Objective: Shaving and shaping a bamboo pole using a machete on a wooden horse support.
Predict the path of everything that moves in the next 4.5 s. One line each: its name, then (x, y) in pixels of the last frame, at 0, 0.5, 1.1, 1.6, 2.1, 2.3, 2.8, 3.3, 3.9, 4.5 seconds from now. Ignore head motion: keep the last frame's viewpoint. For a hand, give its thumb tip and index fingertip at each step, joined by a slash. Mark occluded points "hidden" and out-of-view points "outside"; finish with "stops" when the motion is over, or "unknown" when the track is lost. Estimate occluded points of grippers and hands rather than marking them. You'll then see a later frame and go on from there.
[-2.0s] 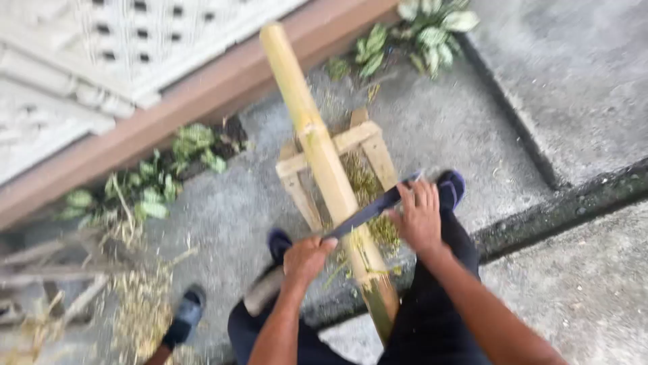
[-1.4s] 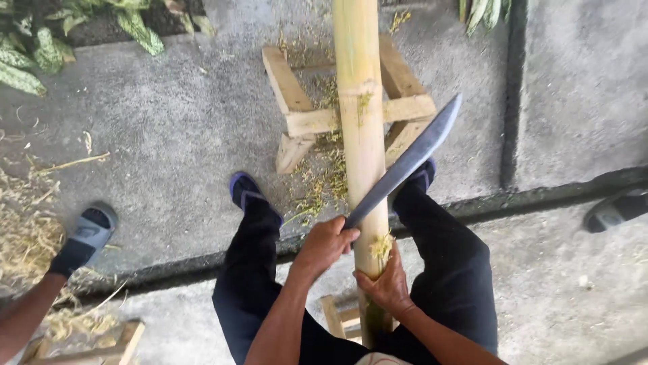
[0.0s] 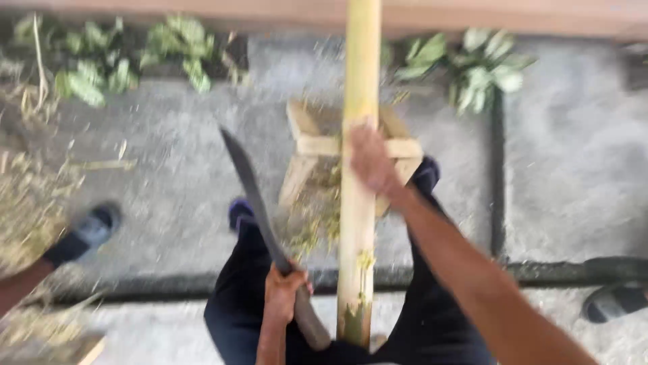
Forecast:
machete with wooden handle: (271, 238) (352, 159) (347, 131) (336, 141) (336, 152) (336, 140) (336, 137) (337, 138) (337, 147) (337, 146)
bamboo pole: (359, 167) (370, 134) stops
left hand: (304, 271)/(295, 262) (301, 182)/(292, 181) (300, 137)/(290, 136) (290, 148)/(280, 143) (285, 151)/(276, 151) (281, 139)/(277, 138) (285, 140)/(274, 137) (295, 144)/(277, 141) (288, 145)/(281, 140) (288, 145)/(278, 142)
right hand: (351, 158)/(352, 130) (396, 146)/(407, 113) (398, 123)/(411, 109) (393, 136)/(403, 115) (396, 125)/(410, 109) (391, 138)/(405, 122) (391, 132)/(404, 113) (396, 135)/(412, 113) (397, 143)/(412, 120) (399, 136)/(412, 115)

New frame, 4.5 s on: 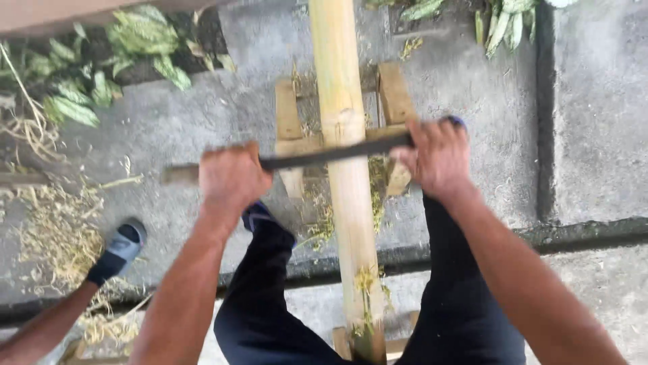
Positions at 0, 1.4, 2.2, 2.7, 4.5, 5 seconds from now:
machete with wooden handle: (319, 157) (321, 171) (317, 156) (314, 128) (310, 168) (312, 143)
left hand: (263, 161)/(250, 160) (272, 159)/(255, 152) (268, 151)/(251, 154) (263, 149)/(253, 142) (263, 164)/(247, 168) (254, 155)/(249, 152)
right hand: (393, 142)/(411, 105) (391, 153)/(416, 114) (385, 145)/(410, 105) (388, 100)/(406, 59) (385, 154)/(405, 119) (382, 132)/(406, 95)

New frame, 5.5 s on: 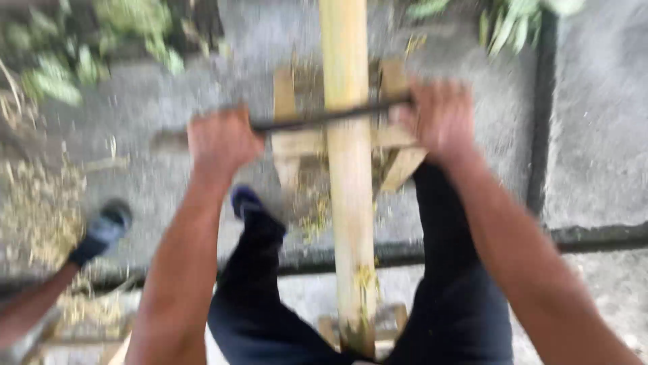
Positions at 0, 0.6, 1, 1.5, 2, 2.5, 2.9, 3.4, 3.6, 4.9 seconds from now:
machete with wooden handle: (314, 120) (320, 177) (314, 107) (320, 104) (318, 92) (322, 99) (313, 135) (312, 129) (307, 123) (315, 154)
left hand: (262, 169)/(248, 174) (268, 180)/(252, 193) (270, 132)/(255, 128) (293, 120)/(260, 130) (292, 125)/(266, 140) (290, 141)/(267, 150) (291, 143)/(262, 157) (280, 141)/(256, 143) (280, 137)/(257, 136) (291, 185)/(271, 183)
right hand: (391, 159)/(408, 127) (381, 171)/(403, 132) (388, 84)/(404, 74) (391, 67)/(410, 62) (381, 77)/(396, 68) (377, 90)/(397, 80) (380, 109)/(395, 105) (377, 111)/(388, 99) (375, 114)/(380, 101) (387, 132)/(391, 123)

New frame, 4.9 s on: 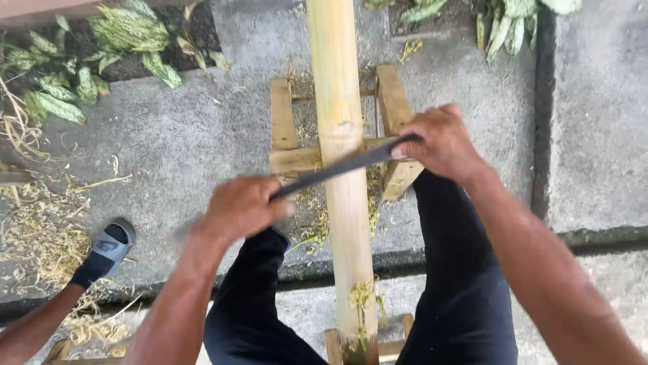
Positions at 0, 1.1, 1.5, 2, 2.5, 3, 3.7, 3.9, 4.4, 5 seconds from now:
machete with wooden handle: (319, 176) (250, 159) (223, 174) (230, 187) (247, 183) (270, 165) (264, 170) (292, 178) (337, 212) (350, 237)
bamboo pole: (346, 185) (346, 185) (354, 171) (354, 194) (359, 179) (359, 146) (359, 160) (360, 157) stops
left hand: (294, 210)/(274, 206) (276, 232)/(272, 238) (280, 261)/(280, 262) (281, 245)/(280, 247) (293, 230)/(292, 233) (307, 229)/(306, 236) (303, 238)/(303, 240) (304, 248)/(304, 247) (312, 232)/(302, 235) (324, 252)/(302, 246)
right hand: (396, 152)/(400, 141) (345, 138)/(376, 97) (354, 40)/(395, 8) (345, 230)/(383, 195) (349, 248)/(354, 206) (342, 204)/(380, 165) (339, 219)/(385, 173) (341, 214)/(382, 168) (371, 201)/(395, 170) (404, 239)/(424, 215)

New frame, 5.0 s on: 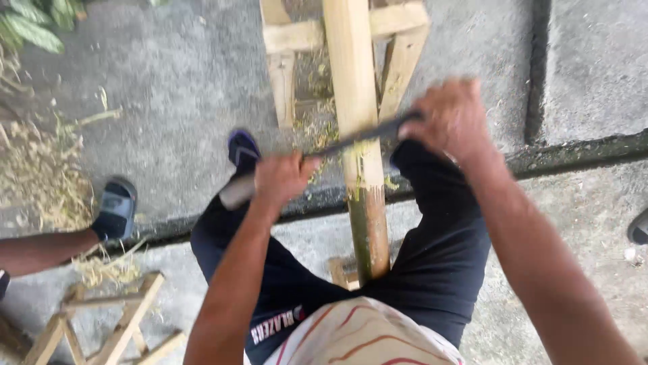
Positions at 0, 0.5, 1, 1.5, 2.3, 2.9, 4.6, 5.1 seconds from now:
machete with wooden handle: (344, 143) (341, 137) (343, 141) (321, 120) (325, 112) (320, 119) (330, 143) (336, 156)
left hand: (319, 161)/(297, 164) (328, 153)/(303, 154) (325, 156)/(299, 161) (294, 144)/(275, 150) (309, 132)/(287, 139) (311, 133)/(287, 143) (313, 162)/(291, 173) (318, 185)/(297, 193)
right hand: (398, 135)/(417, 110) (414, 135)/(429, 114) (409, 133)/(424, 113) (384, 109)/(398, 83) (395, 99)/(416, 83) (392, 106)/(409, 95) (395, 144)/(419, 127) (395, 186)/(410, 168)

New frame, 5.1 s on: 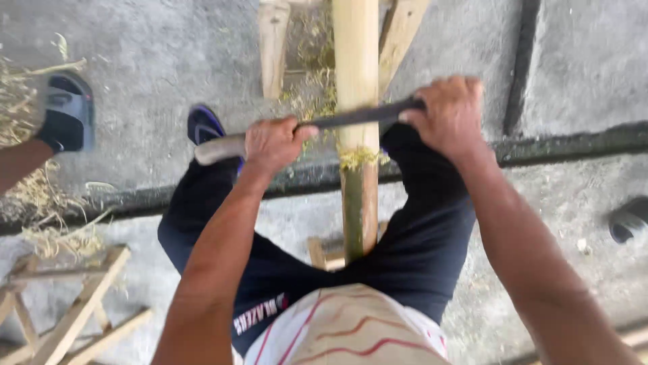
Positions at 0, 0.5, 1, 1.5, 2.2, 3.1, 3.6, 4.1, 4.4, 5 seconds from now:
machete with wooden handle: (336, 120) (338, 155) (334, 112) (326, 65) (328, 150) (332, 118) (328, 49) (334, 77) (333, 173) (335, 120)
left hand: (316, 150)/(292, 161) (318, 164)/(296, 173) (314, 124)/(288, 137) (311, 74)/(281, 81) (318, 160)/(288, 166) (318, 128)/(285, 134) (312, 62)/(280, 71) (323, 94)/(289, 111) (322, 171)/(294, 176) (315, 141)/(292, 150)
right hand: (396, 152)/(412, 135) (403, 140)/(423, 123) (399, 99)/(415, 85) (395, 56)/(416, 36) (401, 149)/(414, 130) (399, 129)/(413, 112) (402, 34)/(418, 18) (403, 67)/(422, 50) (403, 159)/(417, 139) (393, 128)/(412, 108)

